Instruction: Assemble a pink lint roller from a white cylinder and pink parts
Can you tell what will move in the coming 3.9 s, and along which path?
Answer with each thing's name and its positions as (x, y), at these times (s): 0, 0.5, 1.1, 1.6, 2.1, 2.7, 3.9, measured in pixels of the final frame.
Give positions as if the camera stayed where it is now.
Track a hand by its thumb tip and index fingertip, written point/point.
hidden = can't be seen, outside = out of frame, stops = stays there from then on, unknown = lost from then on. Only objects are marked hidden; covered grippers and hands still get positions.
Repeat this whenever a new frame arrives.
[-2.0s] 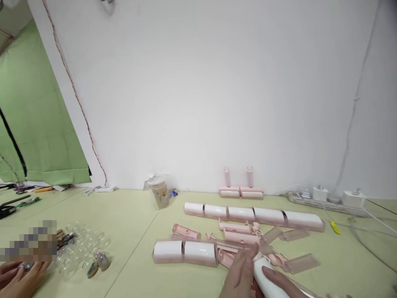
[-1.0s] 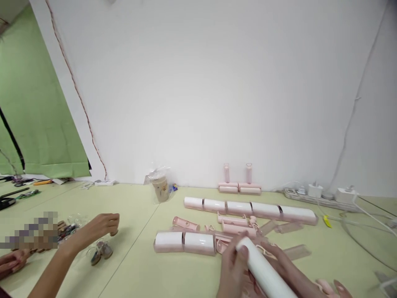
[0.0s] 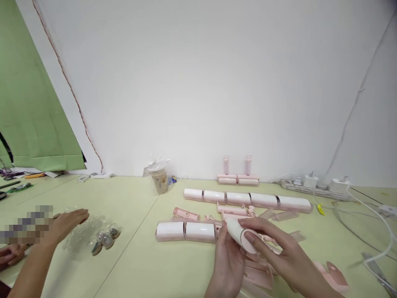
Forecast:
white lint roll: (240, 234) (233, 248) (225, 242) (229, 242) (239, 251) (257, 268) outside
pink roller frame: (332, 279) (332, 279) (298, 274) (308, 238) (278, 246) (286, 277) outside
round pink end cap: (249, 242) (236, 271) (229, 263) (234, 262) hidden hidden hidden
left hand: (228, 221)/(238, 219) (231, 227)/(233, 227) (217, 219)/(227, 227) (221, 217)/(232, 226) unknown
right hand: (248, 235)/(241, 225) (252, 258)/(236, 245) (319, 292)/(310, 291) (290, 216)/(280, 218) (262, 218)/(248, 216) (270, 243)/(258, 236) outside

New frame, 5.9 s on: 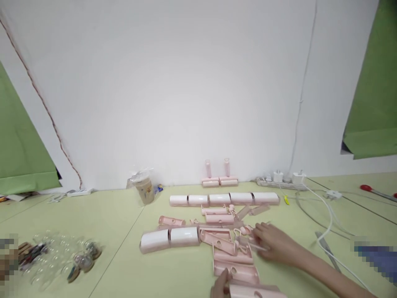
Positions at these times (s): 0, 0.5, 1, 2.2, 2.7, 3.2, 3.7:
translucent pink handle: (256, 245) (266, 280) (265, 287) (261, 271) (264, 280) hidden hidden
pink heart-loop cap: (273, 245) (273, 245) (273, 245) (266, 229) (264, 264) (263, 264) (261, 258)
right hand: (265, 248)/(259, 245) (280, 282)/(265, 281) (278, 288)/outside (266, 237)/(258, 229) (253, 271)/(261, 262) (260, 281)/(253, 254) (256, 263)/(252, 276)

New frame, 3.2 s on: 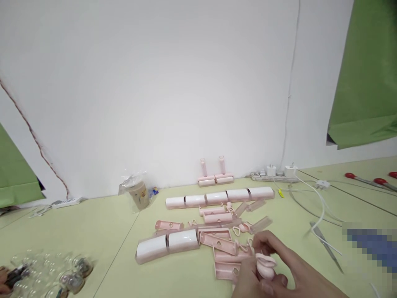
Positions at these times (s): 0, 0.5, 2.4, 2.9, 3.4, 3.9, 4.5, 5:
white lint roll: hidden hidden hidden (207, 189) (189, 188) stops
white lint roll: (152, 248) (152, 248) (152, 248) (152, 248) (152, 248) (218, 242) (290, 236) (280, 236)
pink roller frame: hidden hidden hidden (207, 182) (189, 184) stops
translucent pink handle: hidden hidden hidden (205, 169) (187, 176) stops
pink heart-loop cap: (265, 265) (264, 260) (267, 268) (207, 153) (186, 167) stops
clear plastic roller cover: (152, 250) (152, 250) (152, 250) (152, 250) (152, 250) (192, 258) (251, 270) (260, 294)
clear plastic roller cover: hidden hidden hidden (207, 191) (189, 190) stops
round pink end cap: hidden hidden hidden hidden hidden hidden (279, 240) (266, 246)
left hand: (288, 280)/(268, 269) (284, 285)/(276, 268) outside/(288, 289) (160, 238)/(141, 227) (147, 251)/(136, 241) unknown
right hand: (264, 283)/(255, 255) (259, 265)/(256, 279) (263, 287)/(256, 277) (200, 158)/(200, 155) (180, 166)/(180, 162) (233, 222)/(215, 239) (280, 229)/(271, 226) (269, 232)/(261, 227)

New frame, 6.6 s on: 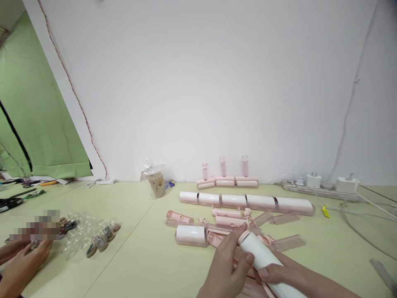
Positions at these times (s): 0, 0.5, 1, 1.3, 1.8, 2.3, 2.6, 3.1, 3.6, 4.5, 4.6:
white lint roll: (268, 265) (267, 266) (233, 226) (231, 226) (233, 232) (205, 231) (204, 228) (202, 232) (202, 229) (213, 241) (214, 242)
pink roller frame: (216, 239) (216, 239) (216, 239) (216, 239) (216, 239) (216, 239) (216, 239) (216, 239) (226, 246) (229, 228) (229, 231)
round pink end cap: hidden hidden (254, 222) (248, 225) (245, 245) (204, 247) (206, 241) (204, 249) (207, 248) (220, 259) (222, 261)
left hand: (249, 254)/(245, 227) (250, 249)/(246, 230) (218, 222)/(222, 219) (218, 223)/(223, 219) (222, 223)/(232, 219) (203, 211)/(212, 218) (200, 213)/(206, 215) (197, 213)/(204, 218) (194, 208)/(203, 218) unknown
right hand: (257, 271)/(248, 262) (253, 258)/(246, 261) (260, 237)/(251, 211) (254, 258)/(248, 223) (258, 264)/(239, 245) (236, 282)/(211, 246) (266, 237)/(262, 243) (255, 249)/(249, 250) (221, 252)/(228, 251) (222, 223)/(216, 210) (219, 224)/(213, 219)

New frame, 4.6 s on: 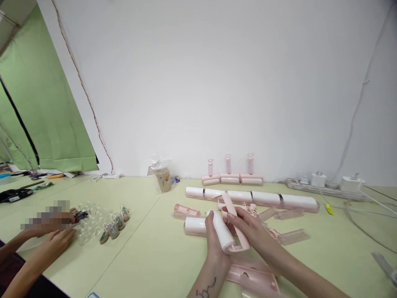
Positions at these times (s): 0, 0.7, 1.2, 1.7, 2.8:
white lint roll: (221, 230) (228, 231) (245, 244) (259, 246) (247, 241)
pink roller frame: (236, 220) (237, 225) (258, 246) (278, 249) (267, 248)
round pink end cap: (229, 246) (237, 250) hidden hidden hidden
left hand: (214, 209)/(224, 213) (217, 208)/(222, 209) (258, 230)/(238, 210) (283, 266)/(274, 234) (259, 257)/(264, 223)
right hand: (229, 212)/(222, 208) (233, 218)/(226, 213) (255, 219)/(245, 206) unknown

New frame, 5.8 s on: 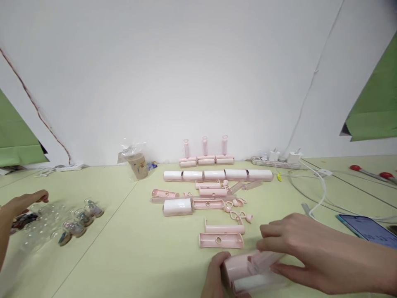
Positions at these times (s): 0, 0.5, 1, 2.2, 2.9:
translucent pink handle: hidden (263, 263) (257, 263) (245, 257) (245, 248)
pink heart-loop cap: (247, 217) (247, 217) (247, 217) (245, 215) (245, 234)

